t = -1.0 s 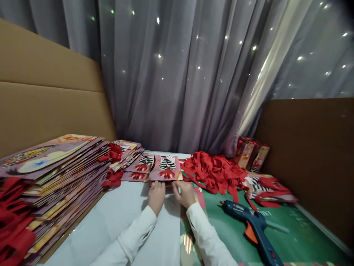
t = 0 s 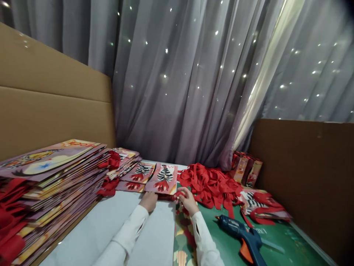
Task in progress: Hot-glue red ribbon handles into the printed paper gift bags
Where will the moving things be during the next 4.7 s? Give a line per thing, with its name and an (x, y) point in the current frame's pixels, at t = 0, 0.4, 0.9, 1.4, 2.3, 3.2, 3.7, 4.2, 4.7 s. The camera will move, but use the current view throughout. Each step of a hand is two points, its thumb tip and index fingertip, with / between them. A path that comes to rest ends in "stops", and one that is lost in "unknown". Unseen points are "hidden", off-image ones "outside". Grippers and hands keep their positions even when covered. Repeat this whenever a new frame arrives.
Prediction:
red ribbon handle: (179, 197) (182, 199) (185, 207) stops
left hand: (160, 199)/(157, 197) (152, 199)/(156, 197) (162, 193)/(159, 197) (162, 193)/(163, 194) (161, 201)/(165, 199) (164, 198)/(169, 191) (164, 197)/(167, 192) (164, 199)/(166, 192) (164, 195)/(164, 194)
right hand: (176, 193)/(177, 191) (181, 187)/(177, 194) (159, 199)/(159, 209) (162, 199)/(160, 208) (166, 201)/(165, 205) (169, 198)/(167, 199) (168, 199)/(169, 200) (165, 201)/(165, 203) (165, 204)/(165, 209)

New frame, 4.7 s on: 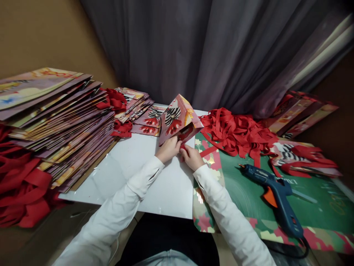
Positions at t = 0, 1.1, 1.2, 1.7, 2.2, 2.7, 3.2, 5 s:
pink zebra-print paper gift bag: (178, 120) (173, 124) (174, 125) (175, 127) (174, 125) (175, 125) (175, 125) (187, 134)
red ribbon handle: (205, 153) (192, 172) (192, 176) (190, 177) (191, 179) (191, 179) (191, 181) (200, 190)
left hand: (180, 142)/(180, 140) (175, 146)/(180, 141) (175, 147)/(180, 141) (183, 147)/(181, 147) (185, 145)/(182, 142) (185, 146)/(182, 143) (186, 147)/(183, 142) (185, 154)/(189, 149)
right hand: (181, 149)/(181, 154) (212, 148)/(215, 153) (194, 148)/(198, 151) (186, 150)/(190, 156) (184, 149)/(188, 155) (186, 145)/(189, 152) (187, 146)/(189, 150) (199, 150)/(205, 137)

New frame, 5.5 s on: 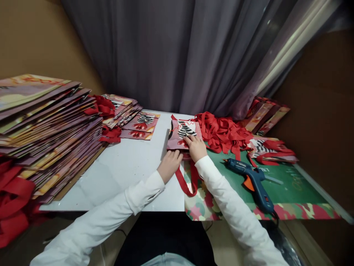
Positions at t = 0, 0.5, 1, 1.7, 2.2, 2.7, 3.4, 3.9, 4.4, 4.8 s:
red ribbon handle: (190, 194) (188, 193) (188, 193) (195, 169) (195, 169) (188, 194) (196, 198) (196, 197) (198, 197) (195, 193)
left hand: (178, 159)/(181, 157) (176, 164)/(184, 158) (174, 165)/(183, 158) (174, 166)/(185, 157) (173, 167)/(185, 157) (171, 165)/(180, 154) (167, 174)/(184, 165) stops
right hand: (187, 142)/(183, 138) (192, 140)/(185, 135) (192, 141)/(185, 136) (176, 181)/(175, 167) (180, 183)/(178, 169) (188, 166)/(182, 156) (200, 152)/(196, 155) (201, 174)/(197, 167) (208, 173)/(204, 168) (251, 184)/(257, 185)

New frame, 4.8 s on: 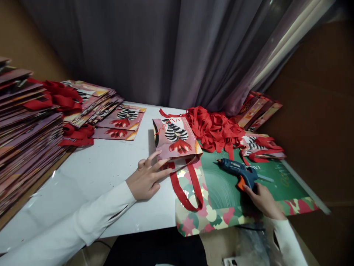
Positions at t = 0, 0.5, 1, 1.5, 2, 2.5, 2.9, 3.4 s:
pink zebra-print paper gift bag: (176, 139) (176, 139) (176, 139) (175, 143) (174, 144) (172, 145) (173, 144) (175, 144)
blue hot glue gun: (245, 174) (264, 182) (206, 171) (195, 167) (192, 168) (190, 169) (190, 169) (198, 166)
left hand: (155, 182)/(172, 171) (156, 182)/(173, 171) (154, 182)/(173, 171) (148, 183)/(171, 173) (148, 183)/(171, 173) (146, 186)/(167, 175) (149, 184)/(170, 174) (150, 183)/(172, 174)
right hand: (244, 185)/(250, 184) (248, 196)/(244, 187) (213, 181)/(208, 175) (202, 174)/(200, 173) (197, 173)/(198, 172) (196, 172)/(196, 172) (197, 173)/(199, 173) (201, 171)/(202, 172)

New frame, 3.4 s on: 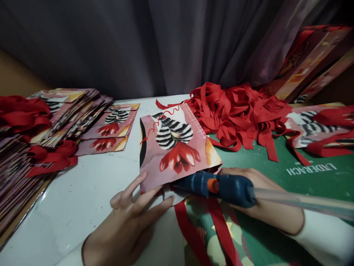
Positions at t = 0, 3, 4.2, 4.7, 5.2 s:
pink zebra-print paper gift bag: (176, 148) (167, 146) (175, 146) (175, 145) (170, 147)
blue hot glue gun: (216, 186) hidden (215, 186) (226, 187) (218, 189)
left hand: (145, 216)/(174, 200) (143, 226)/(175, 201) (143, 222)/(175, 203) (145, 222)/(175, 203) (152, 215)/(177, 205)

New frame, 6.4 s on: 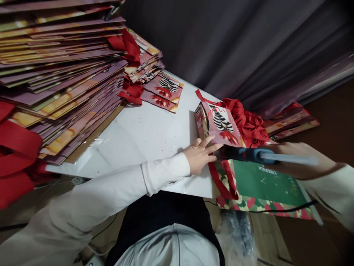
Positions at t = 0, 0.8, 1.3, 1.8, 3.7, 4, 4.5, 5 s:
red ribbon handle: (230, 196) (230, 196) (230, 196) (230, 196) (230, 196) (226, 190) (221, 189) (211, 167)
blue hot glue gun: (246, 154) (258, 164) (246, 151) (296, 171) (283, 176) stops
left hand: (202, 163)/(215, 160) (199, 162)/(215, 160) (199, 163)/(216, 161) (202, 160)/(214, 157) (210, 149)/(212, 148) (208, 149)/(212, 148) (207, 149)/(209, 150) (205, 151)/(206, 151)
right hand: (267, 161)/(266, 162) (267, 177)/(261, 167) (261, 162)/(252, 154) (288, 176)/(287, 173) (310, 207)/(314, 200) (235, 168)/(227, 160) (227, 164)/(222, 156) (219, 168)/(212, 158)

